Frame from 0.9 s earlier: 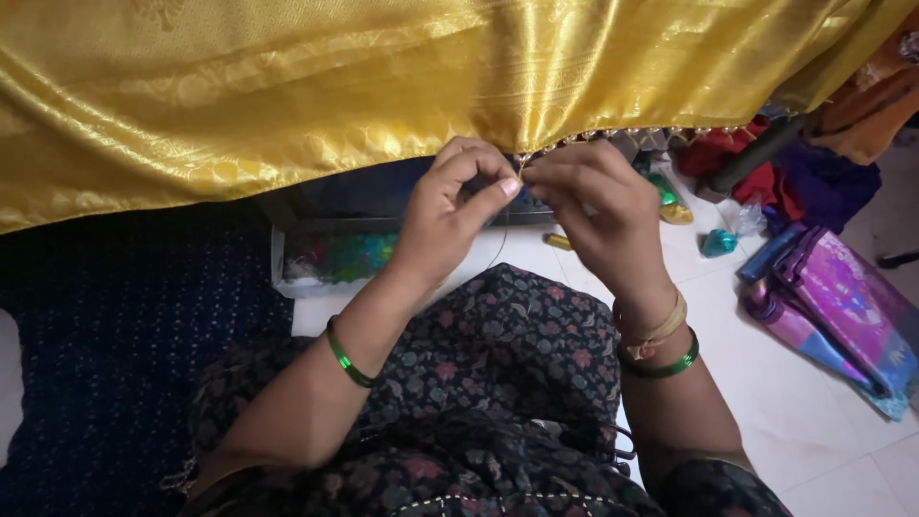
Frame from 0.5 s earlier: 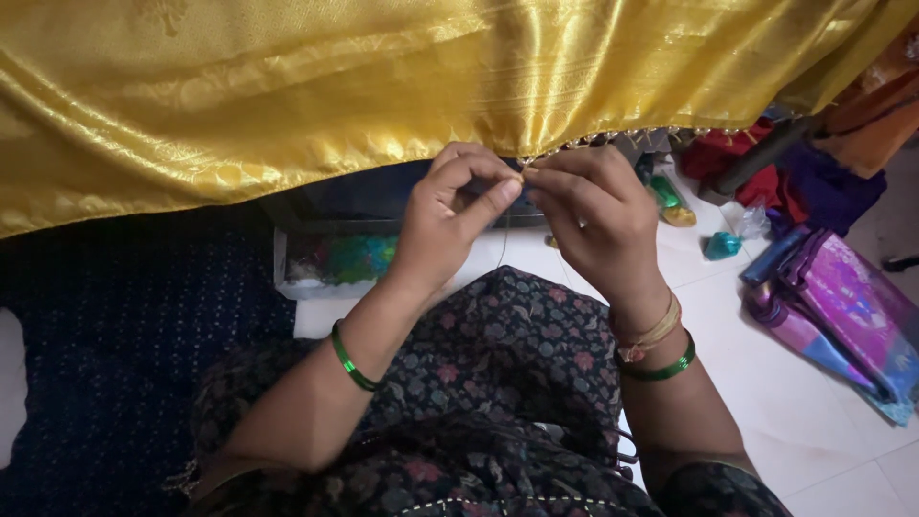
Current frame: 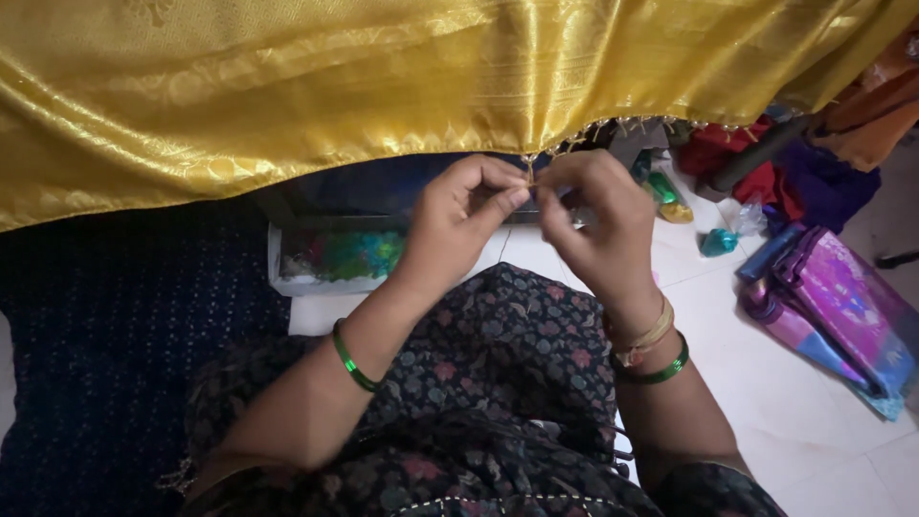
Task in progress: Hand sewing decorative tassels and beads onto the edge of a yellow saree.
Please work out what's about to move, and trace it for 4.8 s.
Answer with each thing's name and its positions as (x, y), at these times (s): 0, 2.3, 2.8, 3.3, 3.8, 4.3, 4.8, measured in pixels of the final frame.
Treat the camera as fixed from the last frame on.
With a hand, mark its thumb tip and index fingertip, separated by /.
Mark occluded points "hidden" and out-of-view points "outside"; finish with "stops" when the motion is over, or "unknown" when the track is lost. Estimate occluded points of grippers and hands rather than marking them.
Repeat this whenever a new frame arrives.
black-handled scissors: (622, 454) (656, 242) (616, 215) (574, 290) (540, 294) stops
gold thread: (528, 190) hidden (519, 193) (452, 227) (341, 305) (309, 332) (339, 328)
right hand: (546, 191)/(549, 180) (642, 275)/(660, 266) (605, 269)/(635, 258) (611, 325)/(595, 300) (492, 350)/(488, 311) (400, 427)/(375, 431) (519, 419)/(501, 409)

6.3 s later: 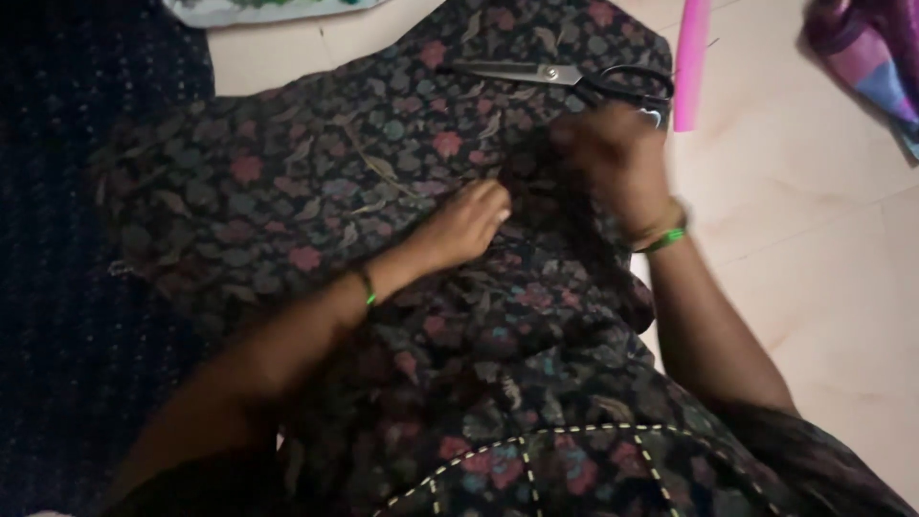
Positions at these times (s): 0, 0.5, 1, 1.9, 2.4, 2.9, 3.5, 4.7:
black-handled scissors: (572, 78) (572, 78) (572, 78) (572, 78) (583, 106) (662, 247) (584, 285) (584, 285)
gold thread: (376, 167) (353, 137) (344, 127) (270, 147) (309, 142) (291, 110) (317, 121) (300, 45)
left hand: (493, 205)/(491, 200) (438, 183)/(462, 171) (375, 173)/(383, 163) (153, 134)/(163, 138) (285, 149)/(299, 161) (289, 142)/(296, 157) (198, 85)/(214, 119) (71, 130)/(97, 163)
right hand: (577, 147)/(566, 134) (641, 117)/(636, 107) (459, 188)/(445, 178) (512, 239)/(464, 239) (587, 134)/(606, 104) (649, 254)/(665, 256) (494, 200)/(490, 141) (571, 62)/(569, 33)

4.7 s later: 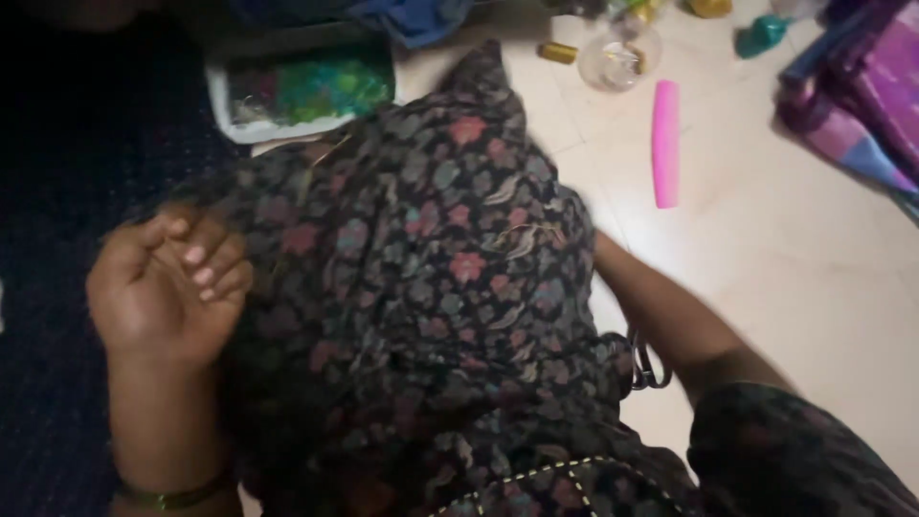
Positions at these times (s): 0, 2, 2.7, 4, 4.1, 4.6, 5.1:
gold thread: (324, 155) hidden hidden (200, 313) (194, 321) (172, 300) (184, 269)
right hand: (564, 145)/(560, 123) (422, 274)/(416, 271) (313, 376)/(260, 334) (463, 260)/(443, 263) (472, 260)/(452, 262) (441, 155)/(426, 158) (470, 177)/(461, 174)

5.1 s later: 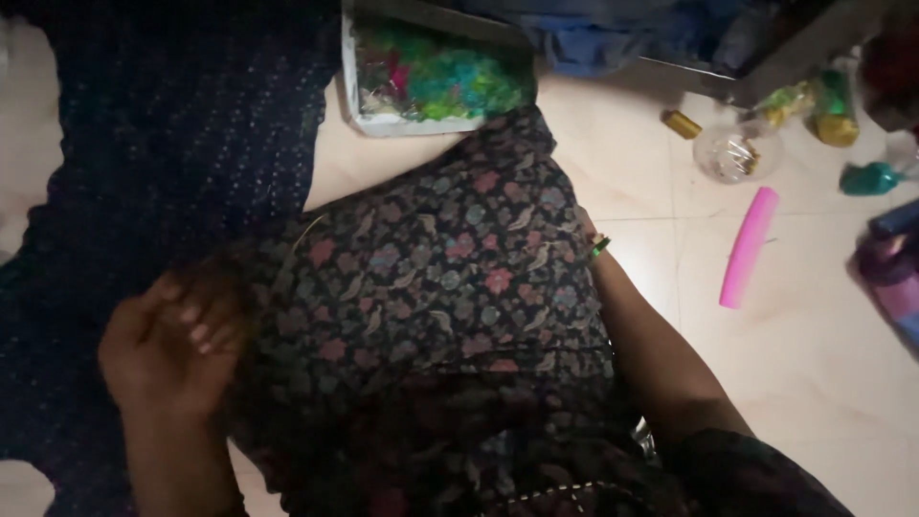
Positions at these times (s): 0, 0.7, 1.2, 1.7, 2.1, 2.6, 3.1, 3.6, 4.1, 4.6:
gold thread: (304, 237) (362, 206) (420, 204) (396, 180) (411, 196) (403, 205) (392, 176) stops
left hand: (155, 293)/(171, 298) (318, 225)/(327, 239) (419, 218)/(422, 233) (424, 204)/(425, 225) (400, 233)/(404, 248) (377, 217)/(383, 231) (389, 214)/(393, 219) (389, 204)/(393, 213) (387, 199)/(388, 205) (387, 195)/(392, 204)
right hand: (558, 205)/(548, 198) (626, 327)/(654, 300) (629, 334)/(670, 314) (627, 337)/(665, 310) (679, 325)/(690, 308) outside (422, 7)/outside (494, 94)/(500, 82) (573, 101)/(581, 87) (580, 118)/(584, 113)

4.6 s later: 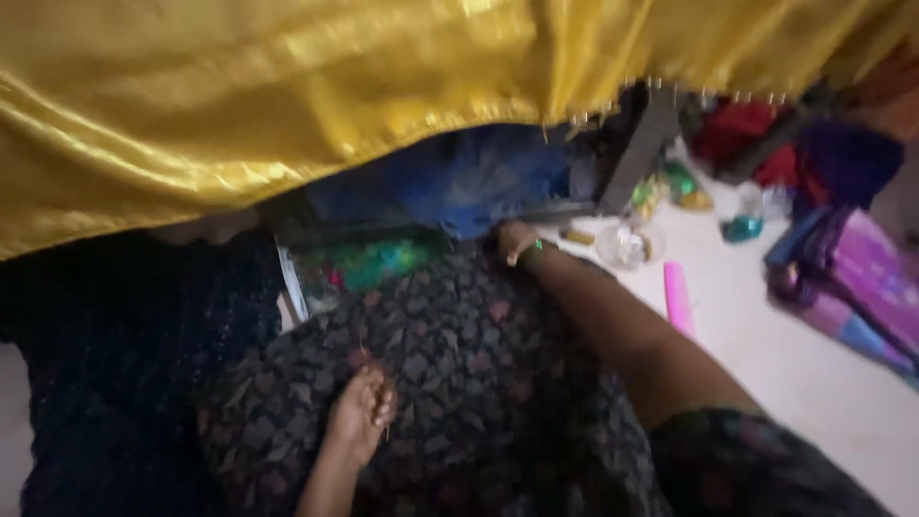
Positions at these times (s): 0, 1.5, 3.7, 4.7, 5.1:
left hand: (372, 370)/(378, 376) (376, 382)/(379, 388) (315, 360)/(325, 368) (402, 377)/(404, 384) (404, 364)/(410, 375)
right hand: (505, 252)/(506, 247) outside (591, 168)/(571, 152) (455, 380)/(444, 368) (483, 331)/(485, 320)

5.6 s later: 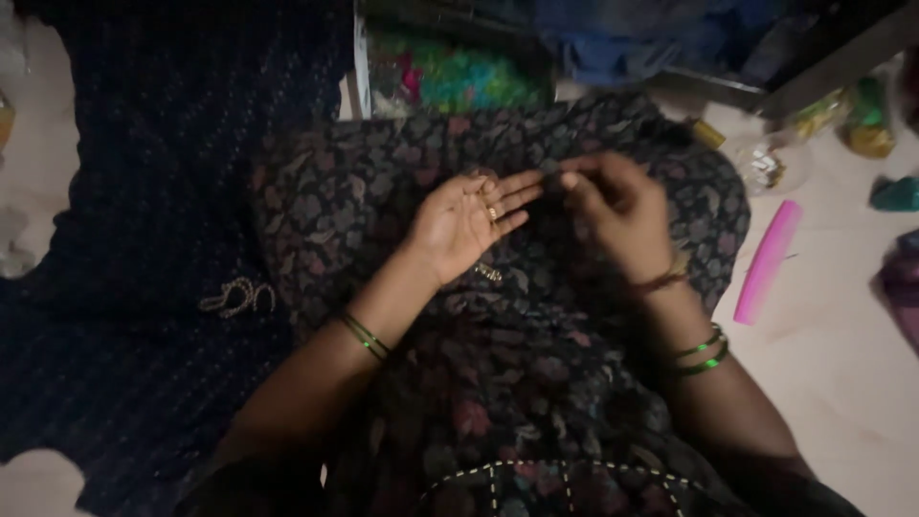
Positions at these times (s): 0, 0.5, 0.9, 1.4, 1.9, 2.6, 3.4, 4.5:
gold thread: (495, 175) (532, 168) (526, 176) (515, 182) (445, 193) (525, 156) (612, 116) (571, 211)
short string of gold beads: (488, 271) (488, 271) (488, 271) (488, 271) (488, 271) (488, 271) (492, 271) (543, 146)
left hand: (482, 176)/(488, 195) (518, 148)/(531, 145) (494, 153)/(502, 158) (457, 121)/(461, 132) (211, 138)/(218, 147) (337, 211)/(342, 207) (467, 248)/(480, 234) (550, 183)/(570, 109)
right hand: (569, 181)/(566, 174) (527, 181)/(546, 128) (542, 191)/(542, 163) (560, 182)/(539, 188) (631, 204)/(627, 201) (881, 148)/(867, 122) (730, 139)/(726, 129) (593, 235)/(588, 219)

